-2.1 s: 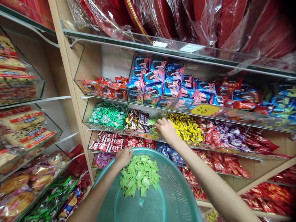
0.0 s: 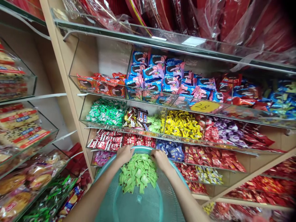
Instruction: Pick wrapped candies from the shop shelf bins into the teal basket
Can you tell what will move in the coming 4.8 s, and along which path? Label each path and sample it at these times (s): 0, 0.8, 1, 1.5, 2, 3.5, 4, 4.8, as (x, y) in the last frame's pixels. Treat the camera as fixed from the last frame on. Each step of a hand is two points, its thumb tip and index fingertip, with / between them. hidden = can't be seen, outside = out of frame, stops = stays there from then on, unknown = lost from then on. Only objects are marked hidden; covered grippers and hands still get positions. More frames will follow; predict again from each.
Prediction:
teal plastic basket: (142, 190) (144, 185) (143, 183) (143, 184) (143, 184) (141, 189) (140, 187) (140, 182)
left hand: (134, 149)/(134, 147) (132, 147)/(132, 145) (130, 147)/(130, 145) (129, 148)/(129, 145) (128, 148)/(128, 145) (129, 149)/(128, 146) (129, 149)/(129, 147) (126, 148)/(127, 146)
right hand: (154, 156)/(152, 157) (154, 132)/(153, 134) (151, 126)/(153, 131) (147, 123)/(151, 133) (149, 124)/(154, 135) (146, 152)/(151, 160) (146, 155)/(150, 163) (155, 119)/(155, 133)

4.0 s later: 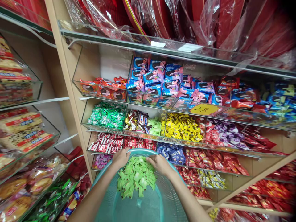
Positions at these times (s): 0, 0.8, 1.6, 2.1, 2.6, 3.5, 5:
right hand: (147, 158)/(151, 166) (155, 122)/(156, 136) (154, 123)/(157, 136) (155, 129)/(149, 139) (130, 174)/(129, 174) (142, 168)/(139, 163) (151, 142)/(149, 142)

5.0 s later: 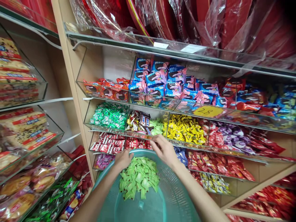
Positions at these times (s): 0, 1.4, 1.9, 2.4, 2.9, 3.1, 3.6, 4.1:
light green wrapped candy: hidden hidden hidden (154, 126) (139, 154) (132, 169) hidden hidden
left hand: (133, 153)/(132, 151) (130, 154)/(129, 151) (131, 153)/(130, 151) (129, 153)/(129, 150) (130, 150)/(130, 153) (130, 149)/(130, 153) (130, 148)/(129, 153) (130, 147)/(129, 153)
right hand: (152, 143)/(150, 143) (150, 128)/(154, 135) (158, 132)/(153, 131) (158, 133)/(154, 130) (143, 159)/(141, 153) (134, 174)/(133, 167) (128, 168)/(127, 167) (131, 167)/(129, 166)

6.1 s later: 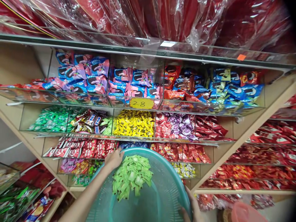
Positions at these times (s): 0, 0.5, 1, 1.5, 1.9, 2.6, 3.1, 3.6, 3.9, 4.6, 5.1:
teal plastic basket: (141, 191) (152, 192) (168, 200) (163, 199) (154, 196) (156, 191) (154, 196) (157, 185) (163, 187) (160, 193) (160, 194)
red and white wrapped candy: hidden hidden hidden hidden hidden hidden hidden hidden hidden (168, 129) (150, 173)
left hand: (124, 151)/(122, 150) (119, 163)/(116, 168) unknown
right hand: (183, 202)/(186, 185) (188, 177)/(184, 161) (183, 163)/(173, 156) (166, 157)/(167, 158) (157, 157)/(158, 157) (157, 155)/(158, 154) (155, 158)/(154, 156) (161, 154)/(159, 148) (167, 131)/(169, 129) (166, 130)/(168, 127) (149, 174)/(150, 172)

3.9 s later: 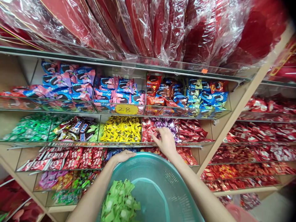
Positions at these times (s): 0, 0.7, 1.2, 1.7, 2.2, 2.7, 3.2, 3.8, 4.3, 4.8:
teal plastic basket: (150, 194) (146, 201) (147, 202) (148, 203) (149, 203) (151, 200) (149, 199) (149, 202) (150, 206) (149, 208)
red and white wrapped candy: hidden (151, 134) (138, 181) (133, 186) stops
red and white wrapped candy: hidden hidden hidden hidden hidden hidden (145, 132) (149, 132) (142, 182) hidden
right hand: (152, 135)/(154, 133) (151, 134)/(153, 131) (137, 182)/(138, 180) (133, 184)/(136, 181) (139, 180)/(138, 176) (146, 135)/(147, 130) (144, 135)/(147, 131) (148, 132)/(149, 128) (141, 186)/(142, 182) unknown

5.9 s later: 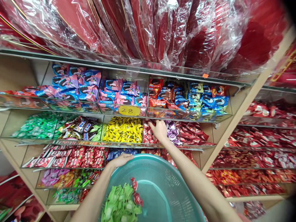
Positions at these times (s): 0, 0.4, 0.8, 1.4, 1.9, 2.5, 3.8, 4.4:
teal plastic basket: (151, 194) (150, 194) (149, 195) (149, 194) (149, 201) (151, 200) (152, 202) (156, 200)
red and white wrapped candy: hidden hidden hidden (146, 158) (142, 179) (141, 182) (142, 190) (145, 186)
left hand: (135, 157)/(135, 161) (133, 156)/(135, 160) (133, 156)/(134, 160) (136, 155)/(136, 160) (136, 155)/(136, 161) (137, 156)/(136, 162) (139, 161)/(138, 168) (143, 160)/(141, 165)
right hand: (150, 122)/(154, 123) (148, 123)/(153, 123) (150, 121)/(154, 123) (146, 159)/(148, 159) (141, 178)/(145, 180) (140, 180)/(144, 183) (144, 187)/(146, 185) (149, 179)/(150, 175)

